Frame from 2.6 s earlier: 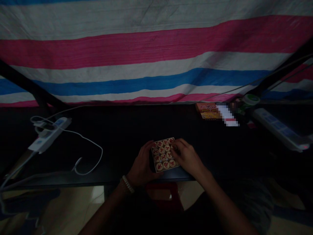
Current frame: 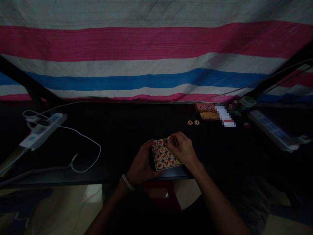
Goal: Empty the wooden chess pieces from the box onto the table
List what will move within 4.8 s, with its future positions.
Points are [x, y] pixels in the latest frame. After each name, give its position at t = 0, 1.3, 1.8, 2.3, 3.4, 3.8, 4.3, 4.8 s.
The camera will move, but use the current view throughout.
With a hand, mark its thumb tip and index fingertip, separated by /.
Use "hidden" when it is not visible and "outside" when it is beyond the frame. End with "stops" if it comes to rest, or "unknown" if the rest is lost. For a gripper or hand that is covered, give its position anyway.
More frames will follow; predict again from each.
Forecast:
round wooden red chess piece: [169, 139] [192, 124] stops
round wooden red chess piece: hidden hidden [176, 153] [190, 132] [194, 129] stops
round wooden red chess piece: [179, 161] [179, 161] [179, 161] [179, 161] [179, 161] [180, 161] [187, 150] [191, 138]
right hand: [171, 139]/[171, 138] [185, 137]/[183, 133] [176, 157]/[170, 152] [190, 137]/[189, 136] [181, 151]/[178, 147] [180, 166]/[174, 160] [187, 152]/[186, 150] [174, 166]/[169, 159]

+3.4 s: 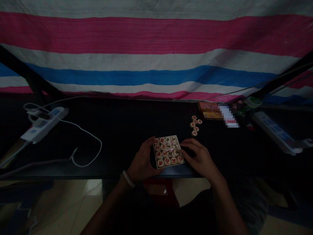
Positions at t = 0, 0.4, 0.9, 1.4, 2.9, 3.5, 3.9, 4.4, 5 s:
round wooden red chess piece: [180, 159] [180, 160] [189, 149] [195, 137] stops
round wooden red chess piece: [174, 161] [174, 161] [174, 161] [174, 161] [174, 163] [191, 139] [192, 140] hidden hidden
round wooden red chess piece: [167, 161] [167, 161] [167, 161] [167, 161] [167, 161] [167, 161] [167, 163] [189, 140] [192, 133]
right hand: [182, 150]/[179, 146] [180, 165]/[174, 159] [188, 151]/[186, 149] [175, 164]/[170, 158] [172, 168]/[171, 163] [190, 144]/[187, 140] [166, 167]/[163, 163] [189, 141]/[188, 140] [167, 158]/[164, 155]

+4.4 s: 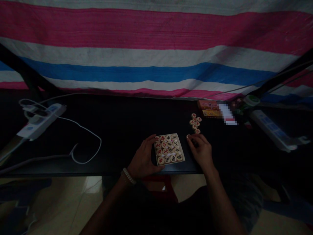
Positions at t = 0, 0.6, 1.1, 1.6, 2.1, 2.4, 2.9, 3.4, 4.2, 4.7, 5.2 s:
round wooden red chess piece: [189, 137] [193, 129] [193, 129] [193, 129] [193, 129] hidden hidden hidden hidden hidden hidden
round wooden red chess piece: [165, 151] [166, 152] [184, 138] [185, 136] [191, 132] hidden hidden hidden hidden hidden hidden
round wooden red chess piece: hidden hidden hidden [163, 144] [162, 141] [176, 131] [186, 126] stops
round wooden red chess piece: [161, 161] [161, 161] [161, 161] [161, 161] [161, 161] [161, 161] [160, 159] [182, 140] [193, 135] hidden hidden
round wooden red chess piece: hidden hidden hidden hidden hidden hidden hidden [159, 152] [177, 145] [195, 137] [195, 137]
round wooden red chess piece: hidden hidden hidden hidden hidden hidden hidden hidden [158, 145] [157, 146] [186, 135]
right hand: [189, 138]/[187, 137] [167, 154]/[164, 151] [183, 142]/[181, 138] [184, 138]/[183, 137] [162, 142]/[158, 141] [176, 134]/[174, 132] [160, 158]/[158, 147] [181, 143]/[180, 142] [176, 147]/[175, 144] [161, 150]/[156, 146] [185, 138]/[183, 136]

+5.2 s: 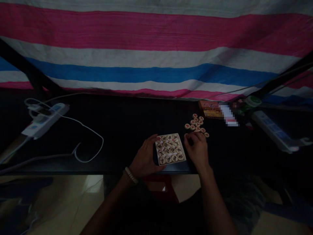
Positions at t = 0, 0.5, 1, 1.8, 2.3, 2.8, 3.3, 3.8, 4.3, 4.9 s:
square chess box tray: [170, 149] [170, 149] [170, 149] [169, 149] [170, 152] [154, 149] stops
round wooden red chess piece: [186, 136] [192, 132] hidden hidden hidden hidden hidden hidden hidden hidden
round wooden red chess piece: [158, 139] [158, 140] [187, 131] stops
round wooden black chess piece: hidden hidden [180, 156] [180, 156] [180, 159] [185, 150] stops
round wooden black chess piece: hidden hidden hidden hidden hidden [163, 149] [162, 149] [179, 142] stops
round wooden black chess piece: hidden hidden hidden hidden hidden hidden hidden [161, 143] [161, 144] [177, 134]
left hand: [163, 166]/[160, 139] [163, 165]/[158, 137] [164, 166]/[159, 138] [164, 166]/[160, 138] [164, 168]/[160, 140] [148, 166]/[143, 139] stops
right hand: [185, 138]/[184, 137] [157, 142]/[154, 141] [188, 135]/[186, 132] [180, 156]/[178, 157] [181, 158]/[180, 160] [181, 149]/[179, 147] [164, 153]/[158, 152] [178, 144]/[175, 143] [161, 146]/[157, 143] [162, 153]/[162, 151]

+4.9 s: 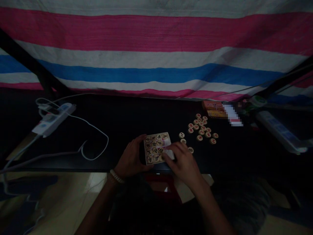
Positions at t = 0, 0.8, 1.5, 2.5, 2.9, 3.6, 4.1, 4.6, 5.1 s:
round wooden black chess piece: [191, 150] [190, 150] [191, 142] [191, 142] [191, 142] [191, 142] [191, 142] hidden hidden
round wooden black chess piece: [163, 156] [185, 149] [182, 144] [182, 144] [182, 144] hidden hidden hidden hidden
round wooden black chess piece: hidden hidden hidden hidden hidden [164, 135] [165, 139] [179, 141] [191, 137]
right hand: [166, 152]/[166, 150] [184, 151]/[184, 143] [196, 140]/[208, 127] [180, 113]/[188, 107] [182, 109]/[187, 103] [182, 141]/[178, 134] [166, 142]/[165, 139] [177, 143]/[179, 140] [190, 139]/[192, 135]

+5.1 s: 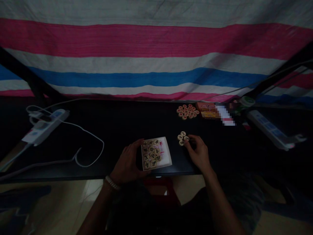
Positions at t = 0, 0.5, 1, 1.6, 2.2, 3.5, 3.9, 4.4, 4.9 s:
round wooden black chess piece: [157, 157] [157, 158] [158, 158] [194, 141] [189, 140] stops
round wooden black chess piece: hidden hidden hidden [156, 142] [156, 142] [156, 142] [156, 143] [193, 146] [191, 145]
right hand: [186, 141]/[187, 137] [157, 161]/[155, 156] [160, 161]/[154, 156] [192, 143]/[193, 142] [175, 149]/[174, 144] [170, 145]/[168, 140] [156, 146]/[154, 145] [193, 149]/[194, 147] [168, 159]/[167, 154]

